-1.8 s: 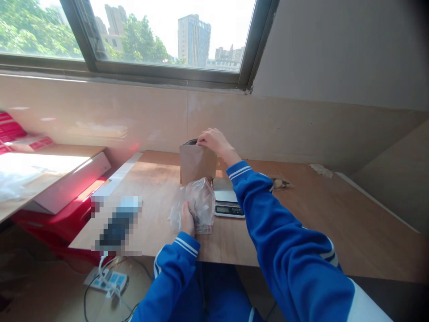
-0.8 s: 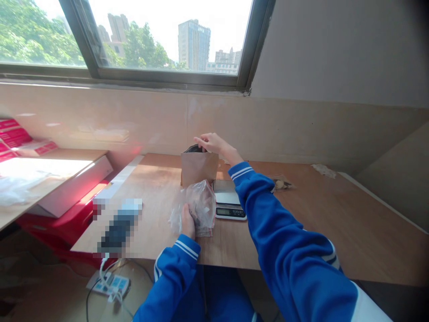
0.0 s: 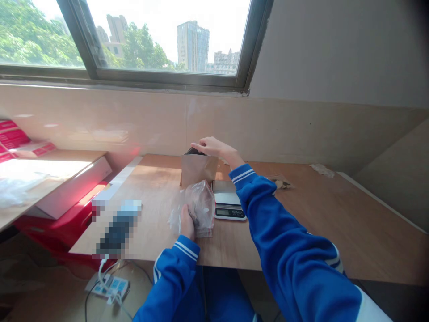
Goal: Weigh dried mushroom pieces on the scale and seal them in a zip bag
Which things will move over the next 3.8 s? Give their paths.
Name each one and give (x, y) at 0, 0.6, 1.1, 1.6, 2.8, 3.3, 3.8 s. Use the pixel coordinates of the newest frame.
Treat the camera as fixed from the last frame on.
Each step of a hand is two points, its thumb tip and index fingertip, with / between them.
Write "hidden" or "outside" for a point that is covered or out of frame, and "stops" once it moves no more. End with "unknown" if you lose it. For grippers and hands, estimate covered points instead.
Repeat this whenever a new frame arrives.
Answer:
right hand: (190, 145)/(201, 154) (194, 130)/(201, 153) (192, 135)/(202, 151) (190, 138)/(200, 152) (202, 177)/(198, 182) (212, 195)/(206, 202) (192, 217)/(199, 220)

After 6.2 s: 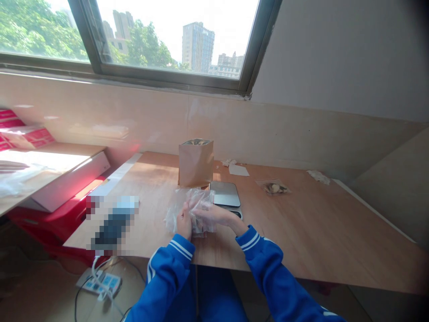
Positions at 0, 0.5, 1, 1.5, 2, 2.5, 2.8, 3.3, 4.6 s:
clear zip bag: (198, 208) (195, 208) (195, 207) (196, 208) (200, 208) (211, 209) (198, 211) stops
clear zip bag: (275, 189) (275, 189) (275, 189) (275, 189) (275, 189) (275, 189) (275, 189) (276, 187) (232, 209)
handful of dried mushroom pieces: (195, 216) (211, 198) (202, 133) hidden hidden hidden hidden hidden hidden
left hand: (186, 202)/(193, 199) (180, 202)/(184, 198) (180, 202)/(183, 199) (182, 202)/(186, 198) (185, 204)/(193, 204) (200, 202)/(199, 204) (183, 202)/(175, 197) (202, 216)/(200, 202) (222, 211)/(218, 217)
right hand: (193, 212)/(193, 217) (201, 202)/(203, 202) (205, 132)/(203, 132) (197, 142)/(198, 137) (204, 183)/(203, 188) (230, 184)/(221, 183) (259, 190)/(260, 184) (268, 191)/(267, 190) (230, 211)/(227, 211)

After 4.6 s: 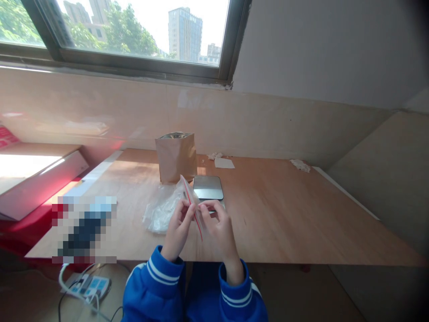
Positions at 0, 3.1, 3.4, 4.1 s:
clear zip bag: (193, 205) (169, 205) (168, 206) (159, 207)
left hand: (195, 206)/(193, 212) (164, 195)/(171, 195) (164, 196)/(170, 193) unknown
right hand: (204, 206)/(202, 206) (169, 213)/(169, 200) unknown

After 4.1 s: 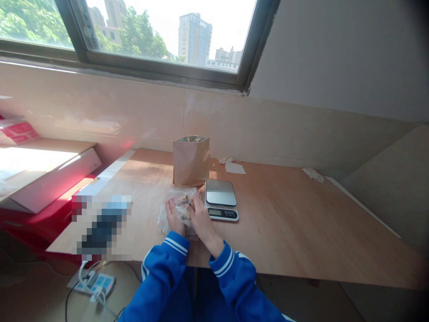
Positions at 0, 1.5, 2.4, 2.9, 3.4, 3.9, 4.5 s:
handful of dried mushroom pieces: (188, 210) (183, 126) hidden hidden hidden hidden hidden
handful of dried mushroom pieces: hidden (185, 217) (185, 216) (185, 217) (185, 217) (206, 134) hidden
right hand: (189, 205)/(185, 197) (181, 125)/(179, 127) (198, 138)/(195, 134) (201, 192)/(194, 198) (182, 215)/(185, 214) (208, 133)/(209, 137) (193, 137)/(187, 137)

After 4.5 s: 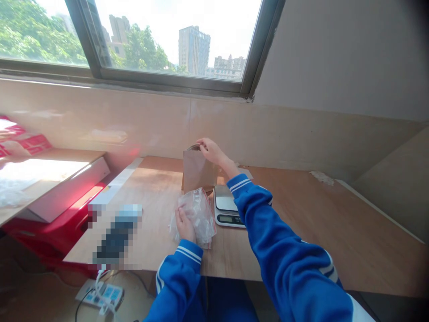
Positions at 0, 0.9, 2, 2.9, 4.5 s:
brown kraft paper pouch: (199, 168) (200, 167) (200, 167) (200, 167) (210, 176)
right hand: (202, 145)/(196, 145) (239, 190)/(231, 196) (245, 220)/(237, 223) (274, 215)/(266, 213) (273, 214)/(265, 214)

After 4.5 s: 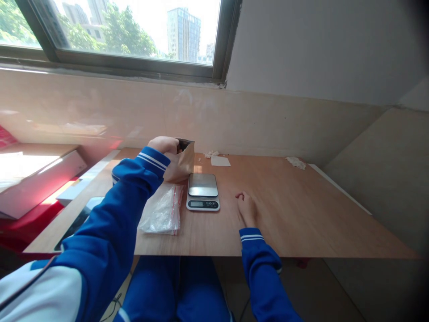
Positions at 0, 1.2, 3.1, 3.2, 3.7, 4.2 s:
brown kraft paper pouch: (180, 164) (170, 155) (177, 164) (177, 163) (173, 156) (173, 156)
dried mushroom slices: hidden hidden (183, 152) (181, 148) (181, 128) (194, 188)
left hand: (178, 154)/(176, 152) (202, 168)/(202, 162) (186, 156)/(186, 154) (186, 155)/(185, 153) (185, 135)/(184, 131) (199, 187)/(194, 182)

